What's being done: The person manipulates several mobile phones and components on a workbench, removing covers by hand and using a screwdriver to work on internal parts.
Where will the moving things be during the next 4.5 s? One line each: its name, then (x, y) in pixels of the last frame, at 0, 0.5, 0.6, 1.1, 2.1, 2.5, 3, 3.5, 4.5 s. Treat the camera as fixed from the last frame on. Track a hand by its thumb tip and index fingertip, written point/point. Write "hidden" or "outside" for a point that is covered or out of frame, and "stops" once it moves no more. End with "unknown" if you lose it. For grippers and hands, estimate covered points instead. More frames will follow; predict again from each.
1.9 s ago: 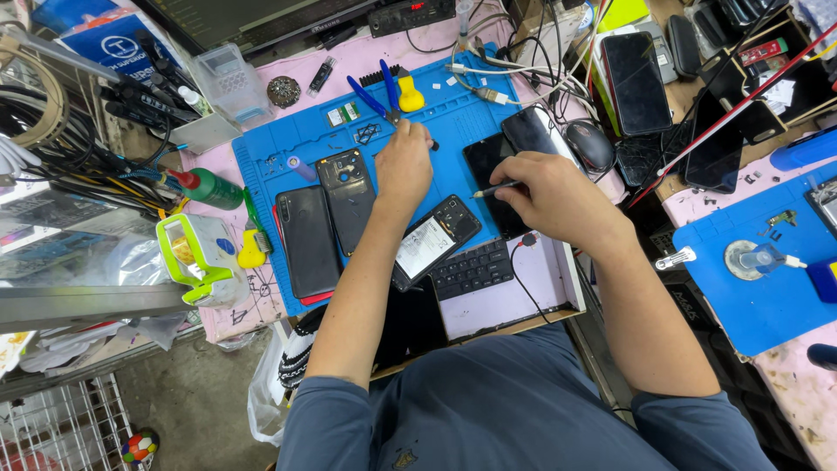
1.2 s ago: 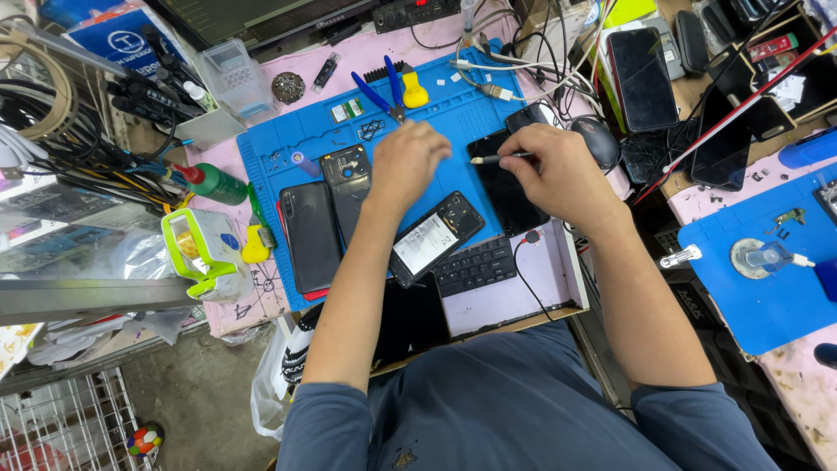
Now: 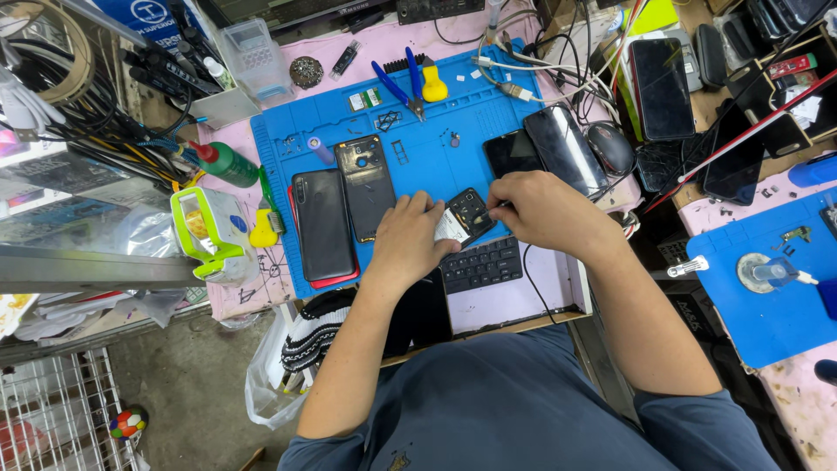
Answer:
red-capped precision screwdriver: (500, 207) hidden hidden hidden (490, 211) (513, 208) (505, 218) (513, 216) (527, 228)
left hand: (458, 252)/(442, 207) (458, 252)/(442, 207) (459, 252)/(442, 207) (459, 252)/(442, 205) (462, 243)/(456, 208) (457, 197)/(452, 195) (438, 138)/(447, 130) (445, 198)/(441, 184) (464, 263)/(443, 200)
right hand: (494, 216)/(498, 210) (476, 220)/(485, 212) (469, 222)/(469, 218) (486, 228)/(458, 209) (487, 220)/(488, 208) (512, 213)/(518, 205) (506, 224)/(511, 218) (515, 221)/(520, 213) (511, 232)/(513, 235)

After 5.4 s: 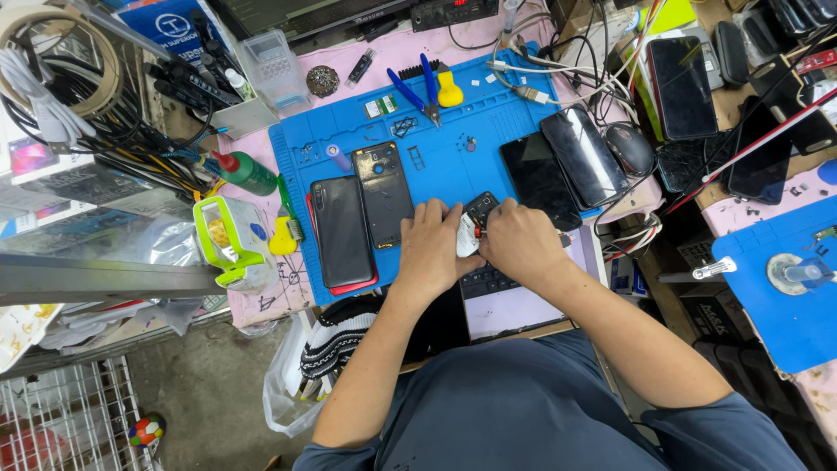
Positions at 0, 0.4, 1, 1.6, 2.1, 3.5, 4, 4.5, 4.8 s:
red-capped precision screwdriver: (483, 232) (500, 233) (476, 226) (470, 236) (490, 220) (529, 214) (531, 220) (563, 217) (563, 223)
small black motherboard cover: (481, 209) (481, 209) (481, 209) (481, 209) (482, 210) (496, 214) (491, 214) (444, 173) (453, 172)
left hand: (480, 268)/(460, 207) (481, 269)/(460, 207) (479, 268)/(461, 207) (481, 266)/(460, 206) (480, 269)/(457, 206) (477, 214)/(474, 193) (470, 210)/(469, 199) (423, 164)/(423, 155) (432, 160)/(433, 152)
right hand: (491, 241)/(506, 228) (503, 235)/(511, 222) (490, 241)/(500, 228) (490, 237)/(494, 229) (503, 219)/(511, 216) (510, 223)/(507, 217) (511, 228)/(512, 225) (543, 221)/(542, 217) (543, 226)/(542, 221)

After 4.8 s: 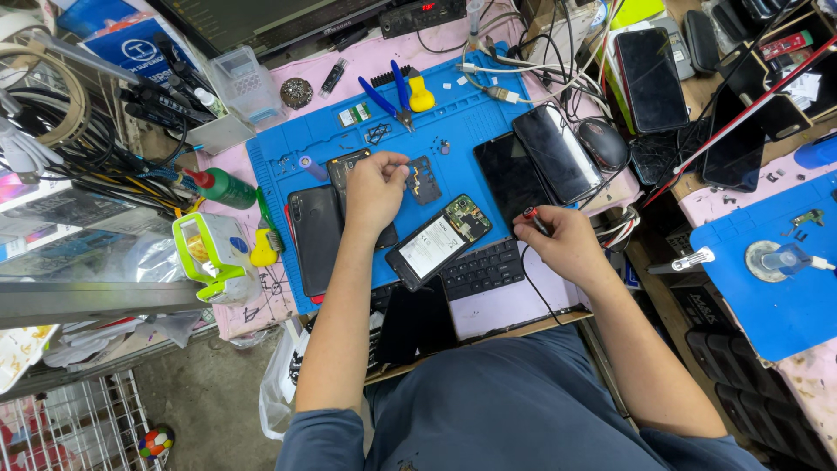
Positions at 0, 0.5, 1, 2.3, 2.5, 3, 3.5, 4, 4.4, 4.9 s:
red-capped precision screwdriver: (539, 224) (537, 228) (542, 228) (581, 246) (609, 233) (623, 206) (616, 203) (612, 225) (548, 270) (530, 275)
small black motherboard cover: (424, 181) (455, 128) (472, 129) stops
black phone with dark screen: (511, 179) (511, 179) (511, 179) (535, 189) (566, 163) (578, 148) (570, 147) (553, 146) stops
stacked dark grey and red phones: (316, 239) (316, 239) (316, 239) (316, 239) (316, 239) (316, 239) (316, 239) (316, 239) (343, 214) (314, 238)
left hand: (405, 169)/(405, 161) (440, 112)/(440, 104) (453, 110)/(455, 106) (513, 145)/(498, 141) (535, 121)/(521, 117) (550, 107)/(537, 102) (550, 107)/(532, 104) (362, 189)/(347, 177) (369, 250)/(314, 231) (349, 267)/(279, 250)
right hand: (519, 228)/(518, 223) (517, 234)/(519, 228) (523, 233)/(523, 228) (561, 233)/(561, 249) (590, 212)/(587, 225) (603, 186)/(600, 198) (596, 187)/(593, 198) (590, 208)/(591, 224) (527, 254)/(539, 266) (509, 265)/(517, 271)

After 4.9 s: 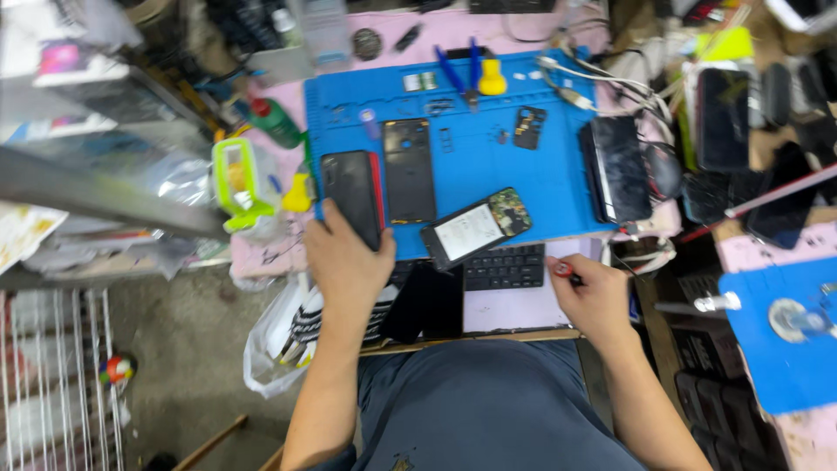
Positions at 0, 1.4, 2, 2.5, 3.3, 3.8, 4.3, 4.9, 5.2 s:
red-capped precision screwdriver: (572, 276) (672, 259) (681, 211) (696, 183) (674, 185) (659, 212) (606, 265) (585, 264) (568, 251)
stacked dark grey and red phones: (352, 198) (610, 228) (639, 159) (643, 153) (629, 158) stops
small lilac tube: (370, 124) hidden hidden hidden hidden (363, 125) (396, 32) (396, 42) (396, 42)
left hand: (388, 232)/(323, 200) (604, 260)/(584, 208) (639, 205)/(622, 182) (638, 202)/(599, 160) (610, 195)/(573, 159) (372, 132)/(355, 107) (394, 37)/(392, 13) (382, 79)/(370, 60) (383, 181)/(373, 187)
right hand: (552, 262)/(558, 270) (634, 246)/(632, 231) (656, 207)/(658, 185) (671, 187)/(666, 168) (659, 191)/(672, 170) (643, 202)/(646, 191) (589, 256)/(588, 241) (570, 261)/(566, 244) (555, 246)/(551, 231)

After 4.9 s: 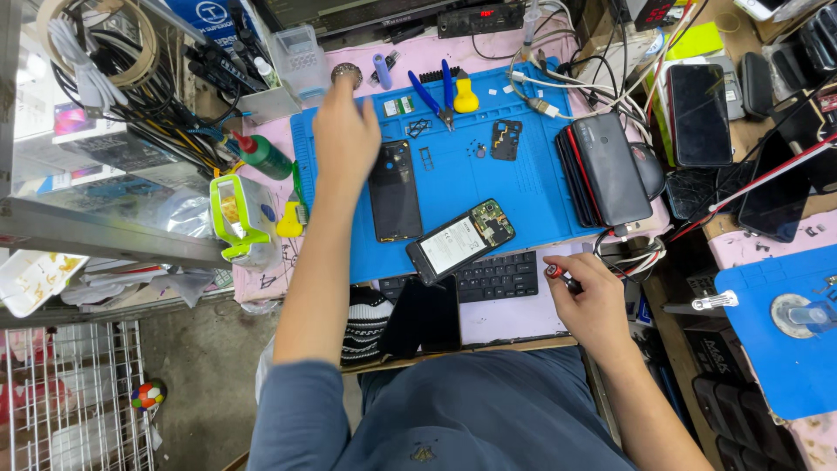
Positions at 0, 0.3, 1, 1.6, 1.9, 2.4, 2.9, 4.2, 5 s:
red-capped precision screwdriver: (566, 279) (550, 266) (547, 256) (549, 260) (544, 259) (537, 248) (519, 243) (533, 227) (536, 228)
black phone back cover: (395, 191) (396, 192) (342, 214) (342, 211) stops
left hand: (369, 109)/(357, 92) (373, 203)/(365, 208) (321, 226)/(316, 228) (325, 221)/(320, 222) (457, 281)/(433, 226) (457, 264)/(451, 207) (448, 265)/(438, 210) (419, 133)/(408, 128) (425, 134)/(427, 126)
right hand: (551, 276)/(547, 259) (537, 262)/(533, 247) (533, 251)/(532, 239) (537, 256)/(535, 242) (527, 254)/(527, 236) (519, 250)/(525, 237) (508, 246)/(514, 233) stops

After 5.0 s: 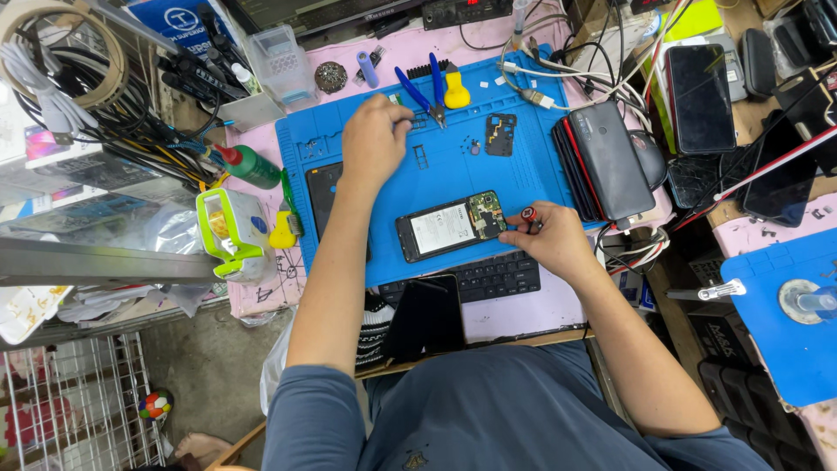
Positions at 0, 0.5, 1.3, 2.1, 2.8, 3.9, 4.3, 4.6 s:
opened phone with white battery: (451, 225) (451, 224) (456, 221) (452, 219) (455, 216) (473, 222) stops
left hand: (412, 130)/(414, 121) (407, 165)/(400, 144) (473, 236)/(481, 232) (456, 245)/(448, 194) (452, 247)/(449, 195) (475, 218)/(478, 222) (475, 230)/(472, 219) (477, 228)/(473, 219)
right hand: (502, 239)/(510, 222) (502, 240)/(510, 223) (503, 240)/(512, 222) (514, 219)/(514, 204) (521, 209)/(513, 208) (512, 223)/(510, 207) stops

